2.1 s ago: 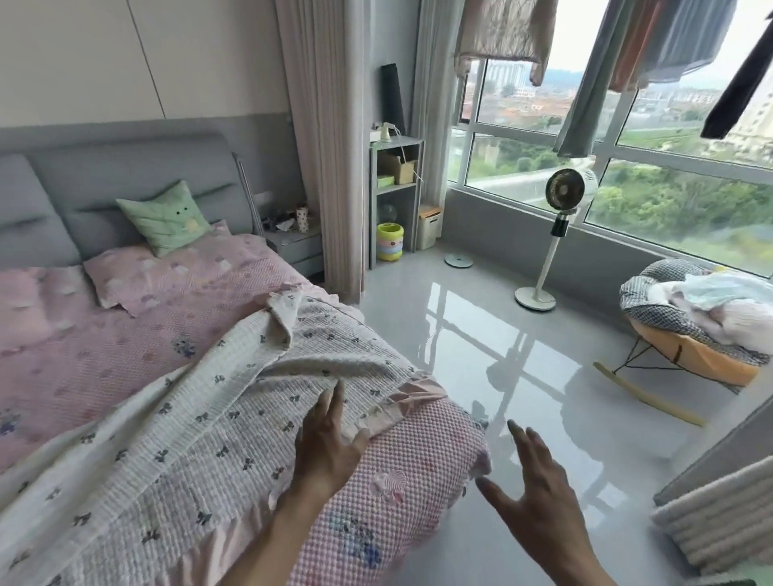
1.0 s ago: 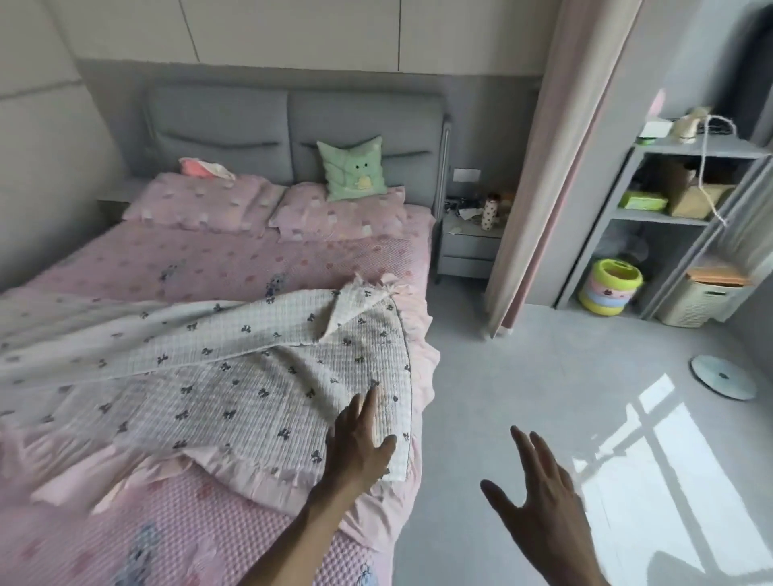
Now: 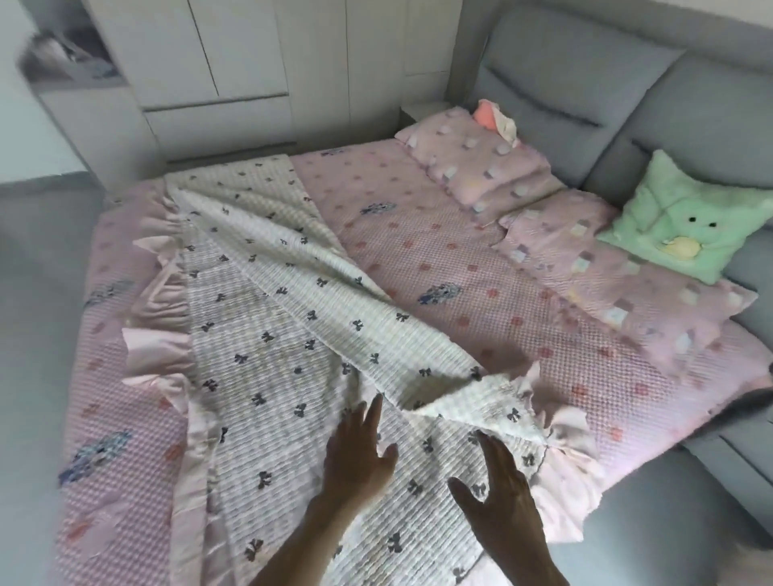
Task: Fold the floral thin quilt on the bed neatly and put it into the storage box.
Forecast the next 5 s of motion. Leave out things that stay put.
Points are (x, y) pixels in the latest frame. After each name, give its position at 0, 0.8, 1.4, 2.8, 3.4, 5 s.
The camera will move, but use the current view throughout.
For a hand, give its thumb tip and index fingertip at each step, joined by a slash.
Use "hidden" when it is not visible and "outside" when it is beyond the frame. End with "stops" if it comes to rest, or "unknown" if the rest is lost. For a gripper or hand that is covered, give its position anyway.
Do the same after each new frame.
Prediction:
checked quilt with bow pattern and pink ruffles: (308, 356) (315, 374) (307, 402) (302, 410) (316, 430) (307, 380)
left hand: (402, 435)/(379, 386) (431, 408)/(428, 408) outside/(247, 580) outside outside (287, 464)/(287, 452)
right hand: (451, 470)/(478, 419) (466, 439)/(456, 432) outside outside outside (373, 413)/(360, 387)

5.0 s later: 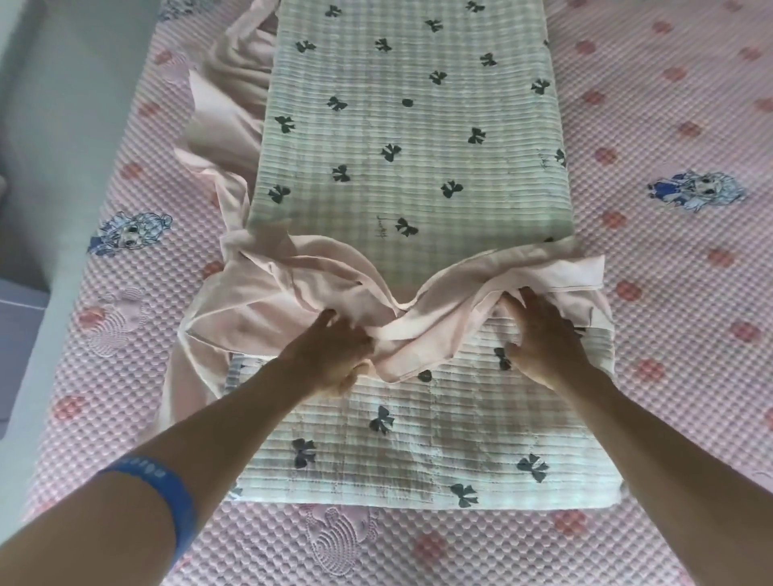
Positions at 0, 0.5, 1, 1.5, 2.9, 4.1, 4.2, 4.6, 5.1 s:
checked quilt with bow pattern and pink ruffles: (411, 242) (415, 236) (422, 237) (418, 218) (409, 261) (417, 414) (406, 342) (404, 286) (420, 294)
left hand: (351, 360)/(356, 343) (356, 314)/(374, 296) (331, 314)/(330, 313) (317, 273)/(327, 241) (272, 444)/(301, 372) outside/(228, 526) (235, 502)/(250, 431) (307, 326)/(306, 324) (400, 353)/(392, 301)
right hand: (505, 344)/(500, 294) (510, 328)/(523, 290) (522, 352)/(522, 329) (546, 269)/(531, 252) (576, 474)/(558, 400) outside/(766, 475) (656, 470)/(694, 352) (570, 328)/(580, 268) (486, 342)/(490, 298)

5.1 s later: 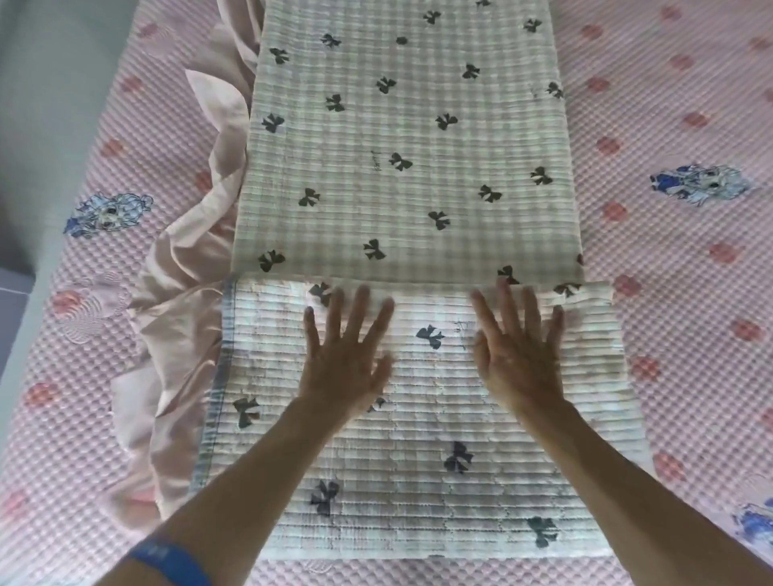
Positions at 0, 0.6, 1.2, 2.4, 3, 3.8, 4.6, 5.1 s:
checked quilt with bow pattern and pink ruffles: (411, 284) (418, 289) (412, 335) (421, 514) (414, 352) (408, 382) outside outside
left hand: (388, 345)/(380, 291) (364, 452)/(336, 399) (267, 520)/(306, 463) outside/(212, 516) (329, 344)/(324, 314) outside/(338, 564) outside outside
right hand: (478, 335)/(483, 289) (506, 409)/(522, 364) (574, 527)/(551, 466) outside/(763, 485) (525, 345)/(532, 304) outside/(521, 546) outside outside

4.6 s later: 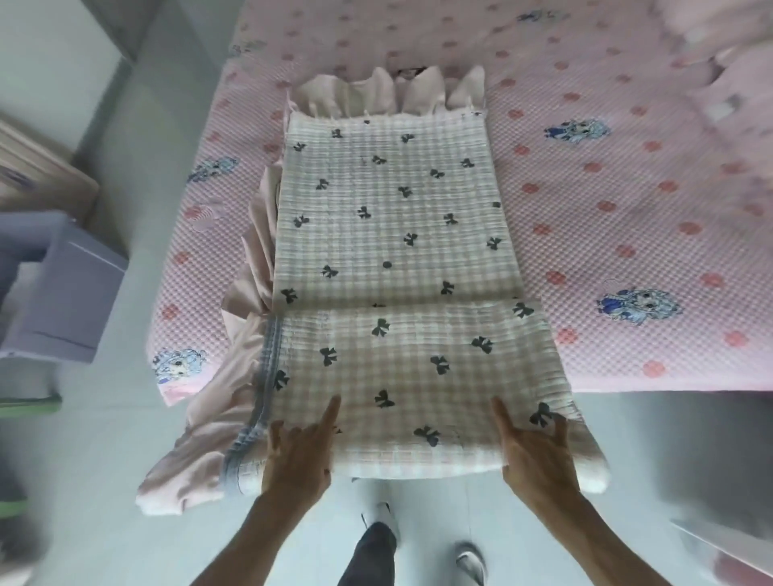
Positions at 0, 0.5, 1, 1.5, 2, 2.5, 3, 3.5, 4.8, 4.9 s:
checked quilt with bow pattern and pink ruffles: (393, 302) (388, 260) (391, 237) (392, 232) (395, 228) (389, 245) (394, 308) (394, 342) (372, 252) (377, 244)
left hand: (318, 480)/(334, 398) (297, 285)/(306, 282) (319, 226)/(326, 228) (383, 249)/(366, 229) (377, 263)/(361, 242) (310, 377)/(322, 330) (312, 441)/(328, 367) (299, 362)/(300, 303) (408, 233)/(414, 196) (445, 223)/(471, 188)
right hand: (522, 475)/(498, 402) (511, 274)/(494, 246) (461, 208)/(455, 206) (424, 242)/(437, 222) (428, 247)/(439, 220) (488, 356)/(460, 311) (521, 431)/(474, 352) (533, 348)/(487, 295) (460, 245)/(470, 223) (473, 248)/(490, 230)

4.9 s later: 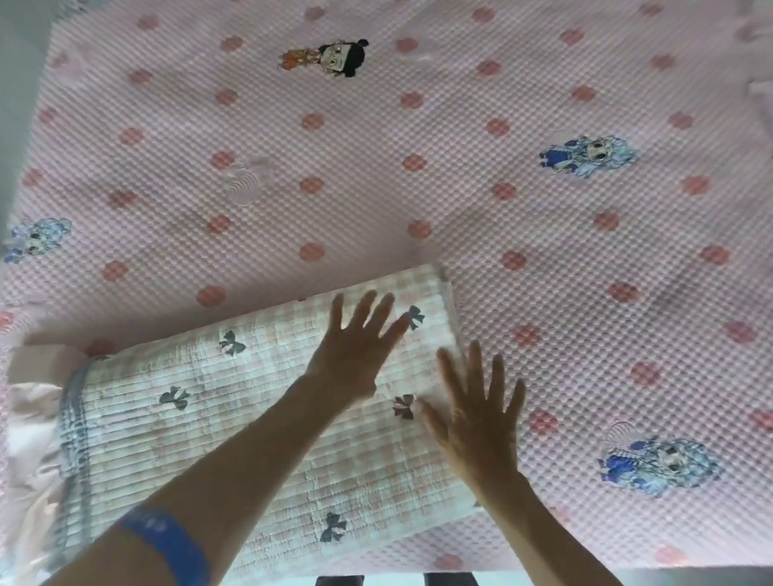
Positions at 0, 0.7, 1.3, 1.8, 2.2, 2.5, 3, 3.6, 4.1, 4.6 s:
checked quilt with bow pattern and pink ruffles: (260, 423) (313, 433) hidden outside (357, 503) (356, 455) (379, 337) (387, 291) (387, 287) (385, 283)
left hand: (377, 359)/(417, 305) (432, 344)/(507, 326) unknown
right hand: (419, 405)/(449, 359) (431, 424)/(495, 371) unknown

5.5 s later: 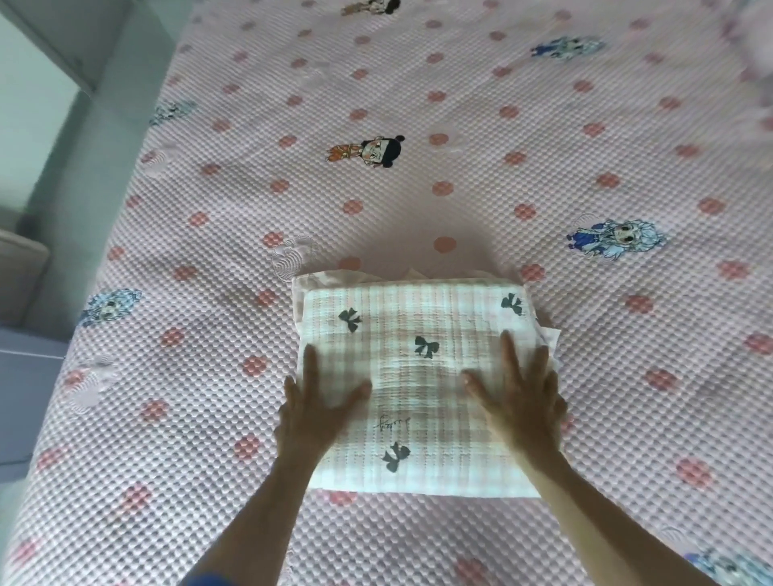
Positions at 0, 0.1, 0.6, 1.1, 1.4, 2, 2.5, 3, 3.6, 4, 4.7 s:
checked quilt with bow pattern and pink ruffles: (423, 387) (423, 387) (422, 384) (387, 399) (40, 514) hidden outside outside outside outside outside
left hand: (373, 381)/(310, 343) (373, 384)/(307, 344) (371, 377)/(304, 337) (319, 400)/(241, 352) outside unknown
right hand: (469, 370)/(509, 335) (474, 378)/(525, 343) (470, 376)/(520, 341) (443, 384)/(489, 326) (125, 478)/(248, 334) unknown

